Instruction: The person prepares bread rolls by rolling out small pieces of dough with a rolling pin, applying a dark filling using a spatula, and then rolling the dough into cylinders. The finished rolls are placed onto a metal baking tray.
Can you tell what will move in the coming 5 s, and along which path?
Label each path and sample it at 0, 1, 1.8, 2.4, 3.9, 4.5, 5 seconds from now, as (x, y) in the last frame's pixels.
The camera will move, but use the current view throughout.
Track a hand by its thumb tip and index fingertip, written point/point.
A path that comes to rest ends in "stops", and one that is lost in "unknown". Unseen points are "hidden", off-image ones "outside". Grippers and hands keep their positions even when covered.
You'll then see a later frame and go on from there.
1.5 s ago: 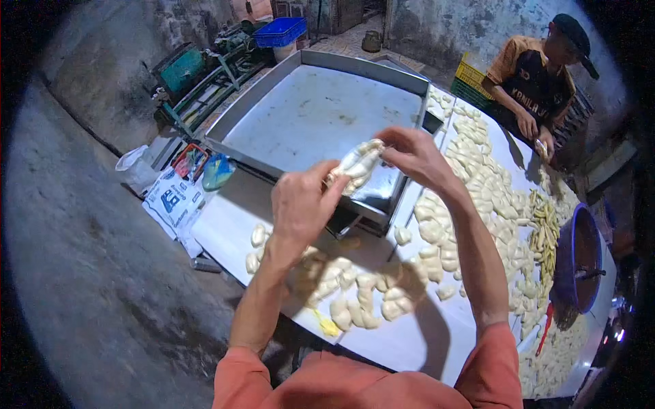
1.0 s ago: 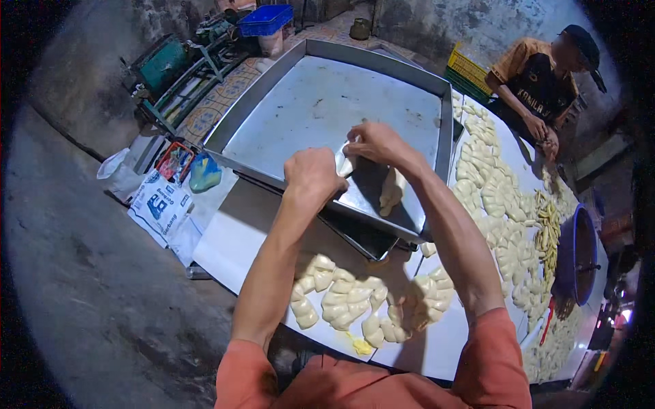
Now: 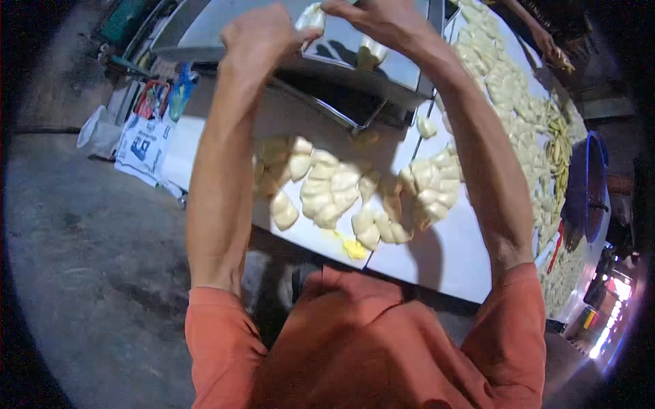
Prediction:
piece of dough: (485, 203) (485, 203) (485, 203) (486, 221) (470, 250) (482, 247) (482, 247)
white rolling pin: (545, 252) (545, 252) (545, 252) (545, 252) (545, 253) (473, 257) (479, 230)
left hand: (312, 37)/(279, 25) (262, 208)/(249, 189) (364, 233)/(353, 207) (446, 237)/(446, 213) (448, 279)/(455, 238) (446, 269)/(455, 239) (476, 199)/(480, 169)
right hand: (329, 16)/outside (445, 269)/(472, 250) (495, 270)/(515, 262) (473, 221)/(475, 215) (532, 257)/(545, 255) (474, 270)/(482, 251) (493, 206)/(510, 190)

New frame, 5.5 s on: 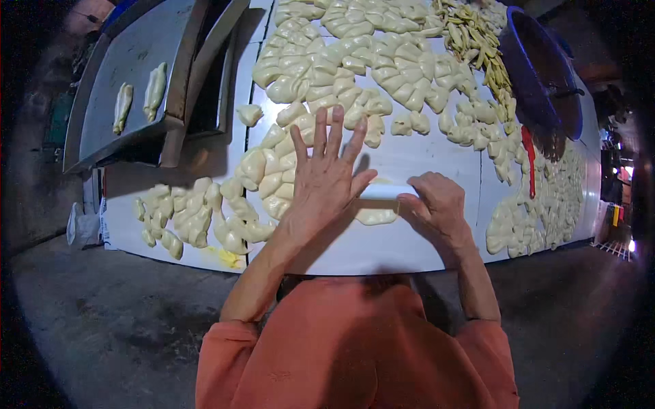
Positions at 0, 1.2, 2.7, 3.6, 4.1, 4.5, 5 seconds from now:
piece of dough: (420, 123) (420, 123) (440, 197) (448, 197) stops
white rolling pin: (381, 192) (371, 173) (453, 159) (440, 198) (432, 177) (436, 193) (435, 205)
left hand: (373, 173)/(360, 123) (355, 141)/(340, 106) (428, 240)/(431, 199) (423, 231)/(429, 192) (419, 149)/(413, 116) (425, 167)/(427, 125) (420, 190)/(421, 157)
right hand: (399, 200)/(408, 186) (394, 167)/(400, 132) (433, 225)/(447, 191) (459, 208)/(464, 186) (448, 149)/(465, 124) (452, 186)/(459, 171) (450, 197)/(453, 173)

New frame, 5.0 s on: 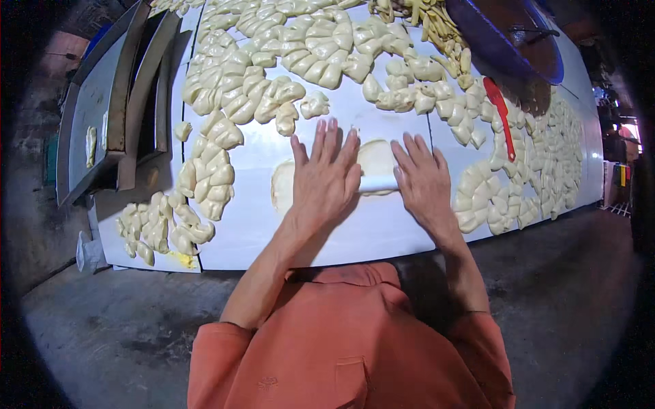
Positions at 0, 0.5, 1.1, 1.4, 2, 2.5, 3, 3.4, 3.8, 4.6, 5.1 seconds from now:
piece of dough: (286, 188) (286, 188) (286, 188) (286, 188) (286, 188) (298, 196) stops
piece of dough: (376, 166) (376, 166) (376, 166) (376, 166) (373, 183) (373, 174) stops
white rolling pin: (377, 183) (379, 213) (367, 148) (369, 135) (419, 149) stops
red spatula: (500, 116) (500, 116) (500, 116) (500, 116) (500, 116) (500, 116) (500, 116) (494, 106) (537, 87) (499, 52) (501, 49)
left hand: (357, 169)/(351, 133) (363, 228)/(354, 190) (342, 121)/(332, 89) (332, 107)/(319, 72) (375, 185)/(362, 138) (307, 213)/(287, 167) (309, 211)/(285, 166) (297, 202)/(273, 168) (277, 231)/(241, 223) (273, 231)/(238, 228) (268, 235)/(236, 232)
right hand: (398, 172)/(396, 144) (395, 220)/(397, 195) (390, 128)/(405, 97) (397, 167)/(404, 138) (362, 177)/(380, 138) (306, 218)/(316, 171) (419, 157)/(431, 139) (500, 131)/(503, 125) (549, 115)/(547, 109) (511, 59)/(506, 58) (513, 56)/(507, 57)

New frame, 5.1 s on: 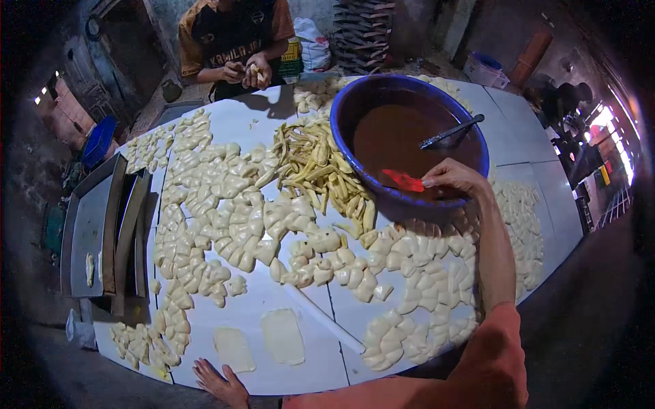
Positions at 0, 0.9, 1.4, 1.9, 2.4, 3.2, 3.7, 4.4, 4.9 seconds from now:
red spatula: (409, 182) (303, 340) (306, 341) (306, 351) (312, 337) (403, 182) (419, 185) (354, 245) (244, 352)
left hand: (223, 365)/(200, 360) (236, 363)/(208, 354) (238, 363)/(214, 353) (239, 363)/(215, 353) (236, 364)/(213, 354) (223, 367)/(204, 358) (224, 367)/(205, 359) (231, 366)/(210, 357) (241, 363)/(221, 353)
right hand: (422, 184)/(421, 184) (331, 335)/(330, 327) (339, 343)/(338, 338) (337, 353)/(335, 348) (341, 343)/(340, 336) (416, 186)/(418, 178) (427, 185)/(430, 191) (370, 247)/(368, 242) (277, 354)/(269, 347)

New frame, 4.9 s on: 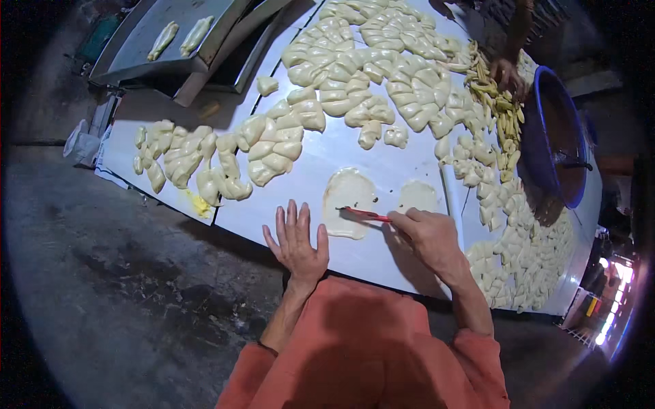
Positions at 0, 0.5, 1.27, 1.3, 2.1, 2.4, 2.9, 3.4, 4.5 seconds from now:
red spatula: (364, 215) (366, 211) (370, 210) (367, 212) (395, 213) (557, 189) (563, 199) (528, 210) (522, 222)
left hand: (321, 227)/(303, 205) (324, 229)/(311, 206) (323, 231)/(312, 208) (324, 231)/(312, 208) (314, 230)/(303, 208) (311, 228)/(300, 207) (306, 228)/(295, 206) (302, 229)/(291, 207) (302, 233)/(291, 212)
right hand: (398, 233)/(394, 221) (392, 235)/(392, 223) (392, 235)/(393, 224) (391, 233)/(392, 223) (409, 234)/(405, 230) (544, 207)/(546, 201) (557, 215)/(558, 210) (515, 210)/(525, 206) (483, 122)/(484, 127)

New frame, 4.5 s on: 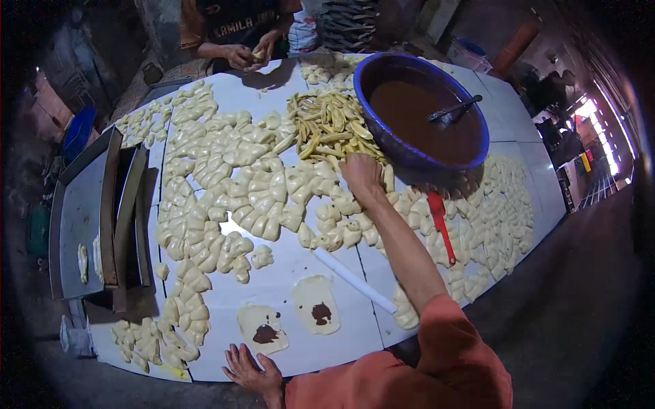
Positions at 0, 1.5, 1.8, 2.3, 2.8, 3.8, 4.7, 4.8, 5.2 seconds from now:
yellow banana slice: hidden hidden hidden hidden (369, 223) (322, 313) hidden hidden hidden
left hand: (259, 355)/(241, 345) (263, 355)/(246, 346) (263, 355)/(247, 345) (265, 355)/(248, 345) (264, 353)/(248, 342) (276, 343)/(266, 333) (303, 317)/(299, 311) (301, 314)/(298, 306) (313, 321)/(311, 310)
right hand: (345, 165)/(351, 166) (365, 178)/(367, 174) (362, 181)/(366, 174) (362, 176)/(368, 174) (373, 234)/(370, 218) (336, 318)/(335, 314) (346, 306)/(345, 299) (345, 304)/(339, 297) (335, 311)/(333, 301)

